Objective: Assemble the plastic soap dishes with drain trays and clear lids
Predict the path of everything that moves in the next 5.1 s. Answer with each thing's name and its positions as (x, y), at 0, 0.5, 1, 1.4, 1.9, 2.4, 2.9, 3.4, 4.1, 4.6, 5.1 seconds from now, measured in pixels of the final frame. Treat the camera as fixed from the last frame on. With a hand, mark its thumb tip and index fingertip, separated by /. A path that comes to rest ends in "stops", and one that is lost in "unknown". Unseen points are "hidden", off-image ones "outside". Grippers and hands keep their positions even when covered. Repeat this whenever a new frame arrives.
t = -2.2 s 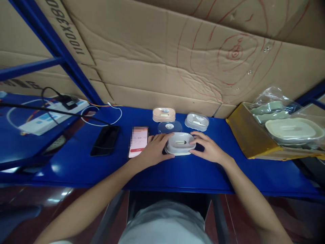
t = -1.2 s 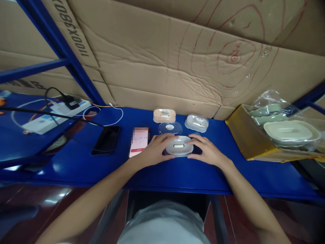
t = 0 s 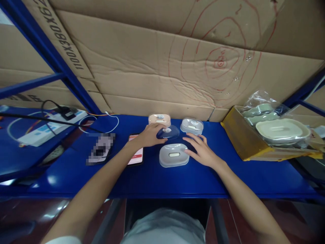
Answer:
gray drain tray: (174, 155) (174, 155) (174, 155) (175, 153) (174, 149) (174, 148) (176, 145) (188, 139) (169, 123) stops
clear lid with sticker: (168, 131) (174, 151) (175, 152) (175, 150) (174, 146) (174, 145) (176, 143) (188, 137) (169, 121) stops
peach drain tray: (159, 121) (159, 121) (159, 121) (159, 121) (159, 121) (159, 121) (162, 122) (162, 130) (174, 166) (175, 165) (172, 166)
clear lid with sticker: (160, 118) (160, 118) (160, 118) (160, 118) (160, 118) (160, 118) (162, 120) (162, 128) (173, 163) (175, 161) (171, 140)
left hand: (167, 139)/(167, 130) (169, 162)/(172, 147) (171, 163)/(175, 147) (170, 159)/(175, 146) (171, 154)/(175, 142) (172, 152)/(174, 140) (163, 127)/(162, 117) (164, 134)/(161, 126) (174, 178)/(177, 160) (174, 175)/(180, 156) (169, 150)/(174, 135)
right hand: (186, 150)/(182, 138) (184, 160)/(179, 143) (184, 162)/(178, 147) (183, 160)/(177, 144) (182, 156)/(178, 139) (182, 155)/(178, 139) (183, 153)/(180, 140) (191, 145)/(192, 139) (184, 149)/(178, 142) (185, 151)/(179, 141) (176, 177)/(172, 165)

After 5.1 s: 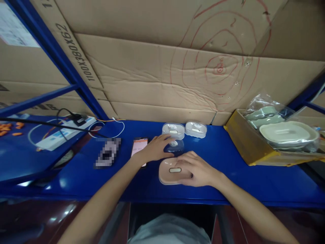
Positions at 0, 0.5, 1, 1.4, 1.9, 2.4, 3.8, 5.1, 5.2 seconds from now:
peach drain tray: (174, 171) (173, 168) (176, 160) (178, 153) (177, 154) (178, 152) (174, 154) (176, 159) (176, 158)
clear lid with sticker: (174, 144) (173, 145) (172, 139) stops
cream soap dish base: hidden hidden (178, 173) (181, 176) (182, 185) (178, 178) (176, 164) hidden hidden
left hand: (172, 154)/(176, 140) (173, 151)/(175, 141) (178, 170)/(181, 145) (176, 185)/(183, 151) (172, 193)/(177, 182) (169, 187)/(166, 180) (170, 165)/(177, 149) (171, 147)/(173, 134) (169, 145)/(169, 133)
right hand: (178, 182)/(174, 169) (179, 182)/(172, 167) (182, 167)/(177, 161) (183, 164)/(178, 157) (181, 164)/(177, 150) (183, 159)/(180, 146) (182, 165)/(174, 155) (182, 171)/(179, 145) (182, 169)/(180, 142)

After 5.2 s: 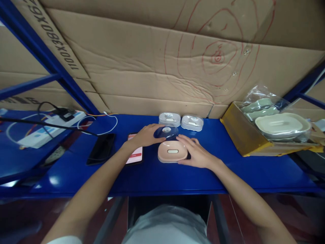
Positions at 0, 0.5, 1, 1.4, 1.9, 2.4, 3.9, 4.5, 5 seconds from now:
gray drain tray: (170, 120) (170, 120) (170, 120) (170, 120) (170, 120) (166, 121) (174, 155) (173, 152) (177, 142)
clear lid with sticker: (170, 118) (170, 118) (170, 118) (170, 118) (170, 118) (167, 119) (172, 134) (173, 134) (172, 131)
cream soap dish base: hidden hidden hidden hidden hidden hidden hidden (172, 164) (177, 158)
peach drain tray: (173, 152) (174, 146) (171, 147) (171, 146) (170, 146) (173, 144) (162, 120) stops
clear lid with sticker: (167, 132) (175, 142) (172, 143) (172, 143) (171, 143) (174, 142) (162, 118) stops
left hand: (166, 138)/(166, 126) (174, 152)/(177, 138) (168, 156)/(176, 136) (165, 156)/(173, 137) (167, 144)/(170, 134) (165, 128)/(166, 117) (171, 142)/(173, 131) (174, 148)/(177, 138) (176, 159)/(177, 149)
right hand: (179, 162)/(177, 136) (181, 153)/(179, 134) (181, 152)/(178, 135) (181, 152)/(176, 138) (180, 152)/(175, 138) (182, 151)/(178, 139) (179, 161)/(177, 147) (179, 161)/(172, 155) (182, 151)/(176, 146)

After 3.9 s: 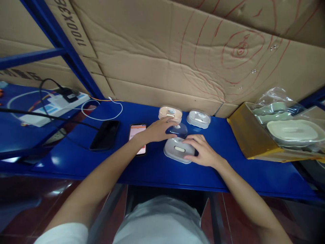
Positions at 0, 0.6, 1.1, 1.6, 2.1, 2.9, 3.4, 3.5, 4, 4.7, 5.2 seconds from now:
gray drain tray: (179, 150) (178, 147) (183, 138) (177, 140) (178, 140) (174, 145) (175, 146) (175, 146) (174, 146) (173, 145) (176, 146)
clear lid with sticker: (178, 129) (180, 128) (179, 125) (179, 125) (179, 125) (179, 125) (179, 125) (179, 125) (183, 128) (186, 131) (176, 143)
cream soap dish base: hidden (177, 159) (183, 153) (177, 161) (177, 164) hidden hidden hidden hidden hidden hidden
left hand: (177, 137)/(179, 125) (179, 143)/(183, 133) (181, 154)/(183, 144) (172, 174)/(175, 175) (173, 173)/(179, 158) (170, 155)/(172, 145) (170, 155)/(173, 146) (170, 155)/(173, 146) (168, 154)/(170, 144) (168, 153)/(167, 136) (170, 154)/(167, 136)
right hand: (184, 156)/(183, 142) (184, 156)/(178, 150) (188, 146)/(182, 141) (184, 151)/(180, 140) (185, 148)/(182, 137) (183, 157)/(177, 147) (190, 139)/(187, 129) (189, 139)/(185, 128) (193, 135)/(190, 127) (191, 140)/(190, 129) (182, 155)/(178, 141)

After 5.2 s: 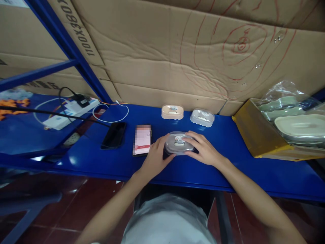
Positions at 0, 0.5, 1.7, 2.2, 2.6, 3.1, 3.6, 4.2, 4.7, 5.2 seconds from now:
gray drain tray: (179, 145) (179, 145) (179, 144) (176, 121) (172, 117) stops
clear lid with sticker: (179, 142) (179, 142) (179, 141) (177, 119) (172, 115) stops
gray drain tray: (202, 119) (202, 119) (202, 119) (200, 115) (200, 118) (200, 133) (200, 134) (193, 140) (195, 134) (198, 132)
left hand: (174, 153)/(170, 135) (173, 153)/(172, 136) (171, 151)/(170, 137) (173, 134)/(176, 125) (171, 135)/(175, 125) (171, 134)/(175, 127) (180, 153)/(187, 149) (181, 156)/(189, 149) (182, 158)/(186, 154) (183, 167)/(189, 151)
right hand: (185, 153)/(181, 140) (186, 154)/(181, 140) (184, 153)/(179, 140) (195, 125)/(195, 115) (204, 125)/(203, 116) (208, 128)/(206, 121) (204, 131)/(202, 128) (194, 150)/(189, 142) (197, 142)/(192, 136) (201, 142)/(197, 129)

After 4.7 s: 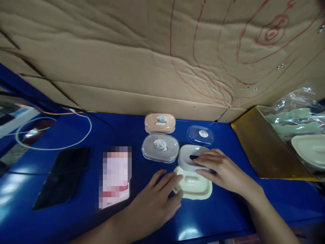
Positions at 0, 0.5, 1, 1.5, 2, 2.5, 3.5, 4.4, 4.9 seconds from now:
gray drain tray: (194, 158) (196, 152) (188, 175) (186, 177) (186, 173) (186, 175) (187, 170) stops
clear lid with sticker: (200, 135) (200, 135) (200, 135) (200, 135) (200, 135) (199, 132) (199, 133) (199, 132) (198, 151)
cream soap dish base: (193, 184) (189, 194) (187, 192) hidden hidden hidden hidden hidden hidden
left hand: (179, 201)/(184, 194) (181, 213)/(188, 188) (173, 193)/(178, 168) (175, 191)/(180, 169) (174, 188)/(180, 170) (173, 187)/(178, 173) (176, 187)/(180, 171) (174, 189)/(179, 172) (173, 187)/(176, 162)
right hand: (197, 173)/(190, 163) (201, 168)/(195, 149) (198, 195)/(188, 169) (195, 191)/(184, 173) (195, 187)/(186, 179) (205, 156)/(201, 141) (199, 173)/(191, 153) (204, 154)/(203, 137) (201, 165)/(198, 145)

